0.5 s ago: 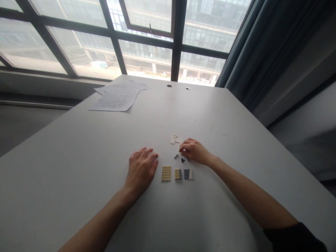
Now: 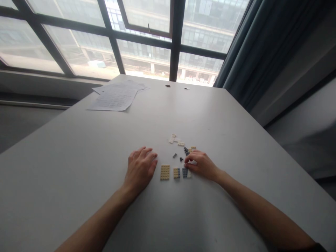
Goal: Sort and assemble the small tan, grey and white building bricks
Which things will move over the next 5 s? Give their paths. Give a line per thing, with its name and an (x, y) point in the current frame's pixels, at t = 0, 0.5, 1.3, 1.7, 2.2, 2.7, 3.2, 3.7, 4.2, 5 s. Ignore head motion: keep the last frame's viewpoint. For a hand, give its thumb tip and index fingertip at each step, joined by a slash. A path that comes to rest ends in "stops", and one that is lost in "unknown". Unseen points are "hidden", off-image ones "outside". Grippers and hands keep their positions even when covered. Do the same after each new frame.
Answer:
small white brick: (185, 164) (184, 163) (193, 165) stops
white studded plate: (181, 144) (181, 144) (181, 144) (181, 144) (179, 145) (198, 165) (198, 172) (198, 174) (193, 172) (193, 173)
left hand: (155, 160)/(157, 156) (156, 160)/(157, 157) (155, 160)/(157, 156) (155, 160)/(157, 156) (155, 160)/(157, 157) (173, 175)/(176, 170) (186, 201)/(189, 183) (186, 202)/(189, 181) (186, 202)/(189, 181) (171, 164)/(171, 156)
right hand: (186, 166)/(186, 165) (186, 164)/(185, 166) (197, 163)/(195, 162) (188, 146)/(187, 143) (180, 145)/(180, 145) (202, 167)/(201, 166) (200, 174)/(200, 172) (202, 179)/(198, 173) (194, 177)/(194, 174) (200, 171)/(198, 169)

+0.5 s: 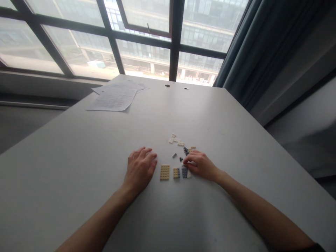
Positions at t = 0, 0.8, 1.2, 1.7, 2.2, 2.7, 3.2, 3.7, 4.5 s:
small white brick: (183, 163) (193, 165) stops
white studded plate: (181, 144) (181, 144) (181, 144) (179, 145) (198, 165) (197, 172) (198, 174) (193, 173) (193, 173)
left hand: (155, 161)/(156, 157) (155, 160)/(156, 157) (155, 161)/(156, 157) (155, 161)/(156, 157) (172, 176)/(176, 170) (186, 201)/(188, 183) (186, 202)/(188, 181) (186, 202)/(189, 181) (171, 164)/(170, 156)
right hand: (186, 164)/(185, 166) (196, 163)/(194, 162) (188, 146)/(187, 143) (179, 145)/(180, 145) (202, 167)/(201, 166) (200, 174)/(199, 172) (201, 179)/(198, 173) (194, 177)/(194, 174) (200, 171)/(198, 169)

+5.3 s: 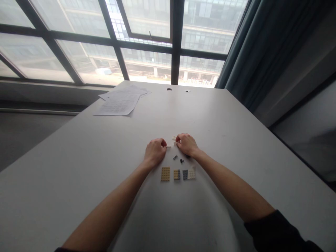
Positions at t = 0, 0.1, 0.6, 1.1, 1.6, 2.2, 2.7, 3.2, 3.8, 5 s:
smooth white tile: (169, 147) (168, 146) (182, 194) (188, 197) (191, 186) stops
smooth white tile: (175, 143) (175, 144) (194, 188) (196, 192) (195, 186) stops
tan brick: (191, 153) (191, 153) (191, 153) (191, 153) (191, 153) (191, 153) (191, 153) (191, 153) (191, 152) (180, 164)
left hand: (164, 146)/(166, 146) (164, 146)/(165, 147) (180, 198)/(185, 197) (181, 223)/(188, 206) (190, 216)/(192, 193) (189, 217)/(193, 192) (190, 218)/(194, 192) (164, 165)/(165, 156) (164, 156)/(166, 154) (181, 169)/(182, 159)
right hand: (178, 142)/(176, 143) (178, 143)/(176, 144) (197, 190)/(197, 191) (203, 198)/(198, 194) (200, 197)/(194, 190) (201, 196)/(195, 188) (201, 196)/(195, 188) (210, 182)/(205, 175) (192, 154)/(189, 150) (182, 159)/(180, 167)

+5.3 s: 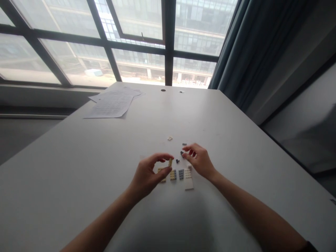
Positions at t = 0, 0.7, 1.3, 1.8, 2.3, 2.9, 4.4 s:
tan brick: (171, 163) (164, 174) (170, 196) (172, 191) stops
tan brick: (191, 150) (192, 152) (177, 193) (175, 190) stops
left hand: (170, 168)/(171, 159) (162, 178)/(163, 170) (166, 199)/(171, 197) (168, 202)/(173, 195) (168, 202)/(173, 193) (168, 201)/(174, 192) (173, 155)/(168, 154)
right hand: (183, 155)/(182, 152) (192, 150)/(190, 155) (180, 190)/(175, 189) (178, 193)/(177, 190) (180, 191)/(178, 186) (180, 189)/(177, 187) (186, 145)/(184, 146)

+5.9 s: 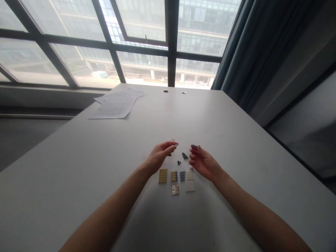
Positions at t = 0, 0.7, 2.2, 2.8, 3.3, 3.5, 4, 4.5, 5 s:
grey brick: (175, 146) (179, 206) (182, 206) (181, 207) (188, 190) (190, 172) (186, 164) (191, 174) (183, 166)
grey brick: (194, 147) (186, 207) (184, 206) (183, 207) (190, 190) (192, 172) (187, 164) (193, 174) (185, 166)
left hand: (176, 147)/(178, 146) (177, 212)/(180, 205) (172, 199)/(172, 193) (172, 198)/(172, 194) stops
right hand: (198, 145)/(192, 147) (188, 210)/(185, 204) (184, 211)/(181, 202) (183, 211)/(182, 205) (190, 193)/(189, 188) (192, 175)/(191, 171) (187, 167)/(187, 164) (194, 178)/(192, 174) (184, 166)/(184, 164)

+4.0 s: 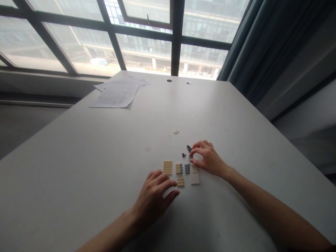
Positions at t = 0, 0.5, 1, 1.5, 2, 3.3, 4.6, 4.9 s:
grey brick: (191, 157) (197, 167) (187, 158) stops
grey brick: (192, 157) (199, 167) (190, 158) stops
small dark grey piece: (188, 147) (188, 147) (188, 147) (188, 147) (188, 147) (188, 147) (189, 145) (179, 147)
left hand: (177, 190)/(177, 187) (177, 190)/(177, 187) (176, 189)/(177, 188) (177, 190)/(177, 188) (177, 190)/(177, 188) (176, 190)/(177, 188) (189, 146)/(189, 145) (179, 147)/(181, 147)
right hand: (192, 159)/(191, 157) (198, 171)/(197, 167) (189, 159)/(189, 156) (188, 160)/(187, 156) (189, 154)/(189, 154) (192, 153)/(191, 153) (196, 149)/(192, 147) (192, 151)/(190, 149)

